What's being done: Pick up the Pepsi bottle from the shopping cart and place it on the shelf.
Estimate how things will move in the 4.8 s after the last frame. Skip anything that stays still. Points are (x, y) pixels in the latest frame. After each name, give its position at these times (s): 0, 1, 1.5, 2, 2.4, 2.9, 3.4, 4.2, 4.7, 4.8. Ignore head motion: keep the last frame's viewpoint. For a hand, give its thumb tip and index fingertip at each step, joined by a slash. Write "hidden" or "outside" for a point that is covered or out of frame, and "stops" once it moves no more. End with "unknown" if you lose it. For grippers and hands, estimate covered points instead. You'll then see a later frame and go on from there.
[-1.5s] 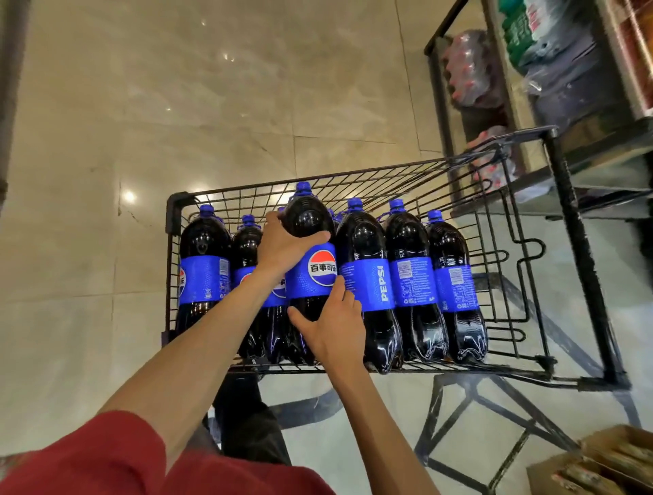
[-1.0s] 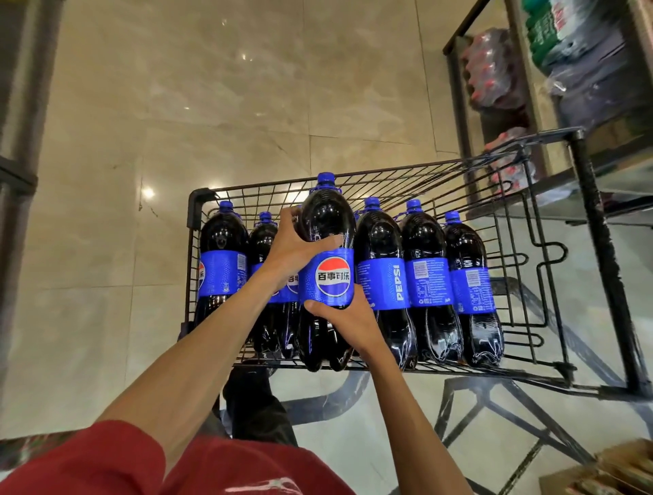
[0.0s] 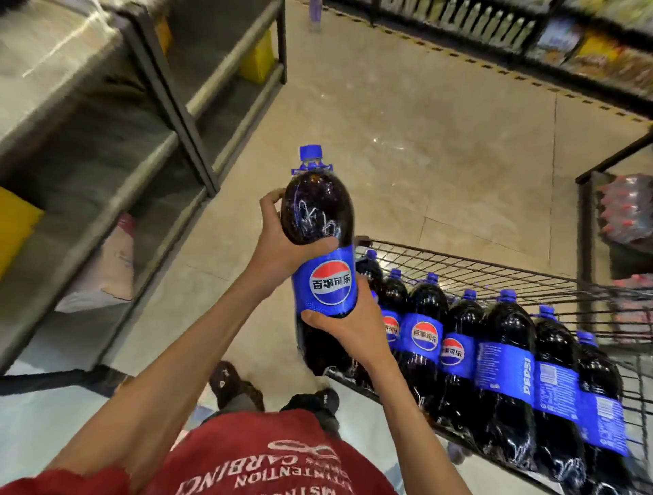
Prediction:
large Pepsi bottle: (323, 267) outside outside outside outside outside outside outside outside outside
left hand: (333, 248)/(295, 201) outside outside outside outside outside outside outside outside outside
right hand: (303, 316)/(335, 279) outside outside outside outside outside outside outside outside outside

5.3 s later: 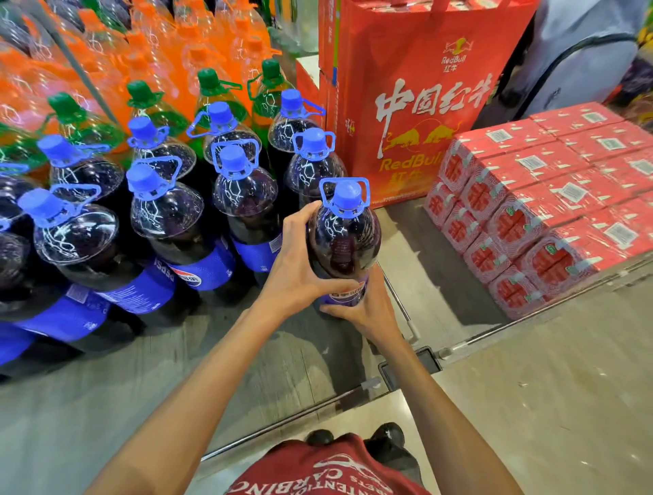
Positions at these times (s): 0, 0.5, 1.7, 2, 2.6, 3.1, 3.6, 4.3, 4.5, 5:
large Pepsi bottle: (344, 250) (339, 257) (309, 357) stops
left hand: (356, 287)/(319, 206) (339, 286)/(312, 209) outside outside unknown
right hand: (320, 307)/(351, 261) (319, 302)/(353, 264) outside outside unknown

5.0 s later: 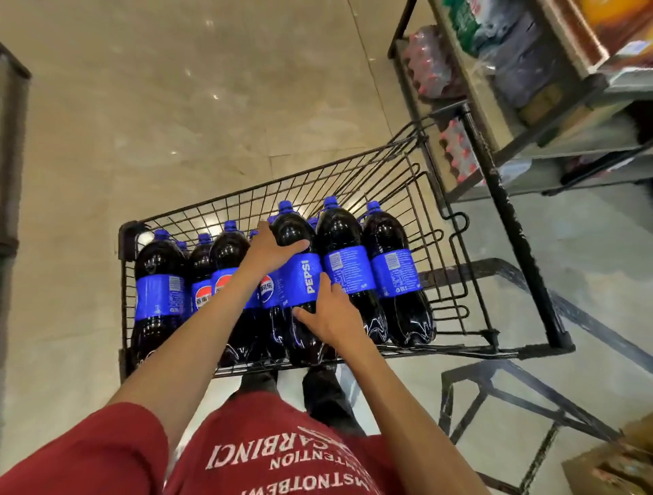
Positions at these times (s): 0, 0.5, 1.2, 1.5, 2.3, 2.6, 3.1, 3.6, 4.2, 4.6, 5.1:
large Pepsi bottle: (302, 279) (302, 280) (288, 288) (275, 288) (123, 417) outside outside outside outside hidden hidden
left hand: (308, 243)/(272, 228) (320, 241)/(276, 229) (289, 259)/(254, 232) (276, 262)/(236, 235) (91, 409)/outside outside unknown
right hand: (294, 308)/(325, 272) (294, 306)/(325, 274) (285, 324)/(295, 285) (273, 332)/(281, 297) (172, 461)/(147, 387) outside outside outside outside outside outside

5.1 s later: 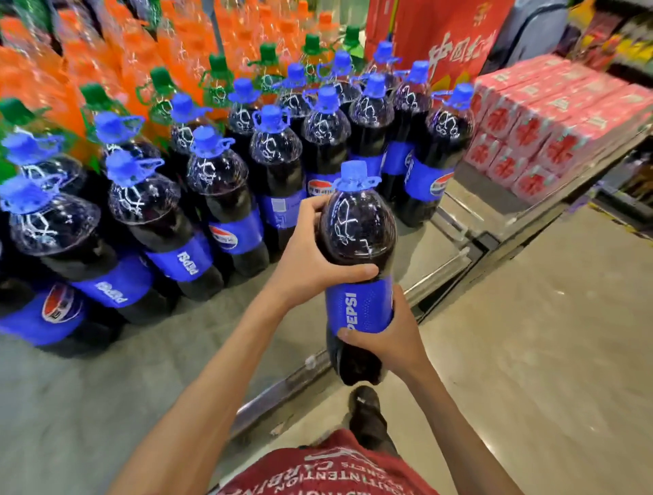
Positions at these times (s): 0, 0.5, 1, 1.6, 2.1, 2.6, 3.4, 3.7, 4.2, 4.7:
large Pepsi bottle: (358, 278) (393, 202) (393, 183) (395, 174) (400, 171) (396, 172) (396, 176) (396, 176) (396, 176) hidden
left hand: (373, 275)/(338, 205) (406, 202)/(380, 146) (408, 190)/(383, 136) (411, 186)/(391, 124) (412, 184)/(385, 130) (410, 186)/(382, 131) (382, 189)/(373, 171) (396, 232)/(397, 211) (526, 314)/(539, 285) outside
right hand: (338, 333)/(369, 287) (381, 249)/(396, 214) (381, 234)/(399, 200) (374, 219)/(401, 205) (377, 217)/(409, 204) (378, 215)/(407, 198) (411, 240)/(422, 232) (441, 270)/(460, 256) (585, 404)/(635, 394) outside

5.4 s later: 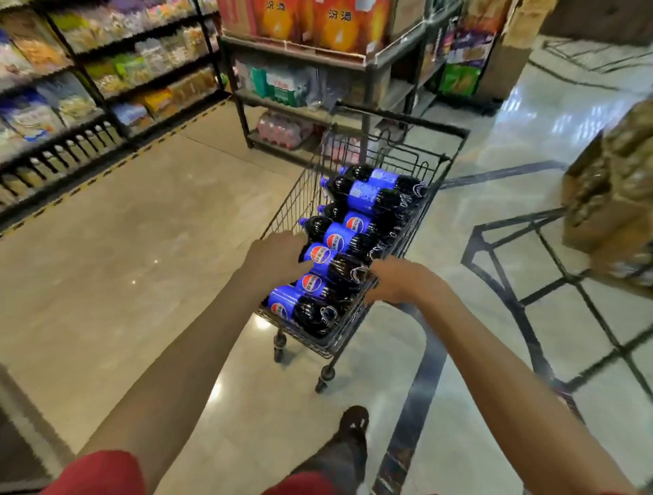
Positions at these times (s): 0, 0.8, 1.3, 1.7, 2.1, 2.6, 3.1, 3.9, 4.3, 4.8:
large Pepsi bottle: (364, 196) (364, 196) (364, 196) (364, 196) (364, 196) (365, 193) (366, 194) (365, 194) (387, 181) (414, 209)
left hand: (312, 261)/(303, 244) (371, 202)/(358, 194) (380, 184)/(364, 183) (366, 183)/(352, 186) (353, 174)/(328, 192) (356, 171)/(330, 190) (358, 177)/(330, 186) (353, 181)/(329, 196) (383, 162)/(358, 189) (418, 182)/(403, 222)
right hand: (365, 297)/(375, 276) (411, 217)/(413, 206) (409, 187)/(405, 181) (390, 187)/(382, 180) (380, 197)/(375, 186) (375, 197)/(372, 186) (383, 200)/(371, 198) (388, 194)/(369, 196) (417, 179)/(384, 185) (445, 208)/(402, 216)

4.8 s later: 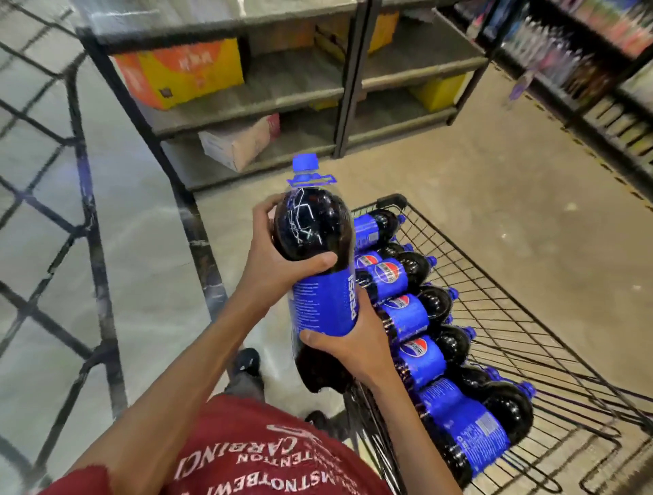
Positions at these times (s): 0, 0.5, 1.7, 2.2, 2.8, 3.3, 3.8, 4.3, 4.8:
large Pepsi bottle: (320, 280) (179, 185) (194, 2) outside outside outside outside stops
left hand: (334, 262)/(291, 203) (173, 153)/(133, 106) outside outside outside outside outside outside outside
right hand: (300, 337)/(334, 286) (160, 235)/(205, 198) (186, 37)/(209, 26) outside outside outside outside outside outside

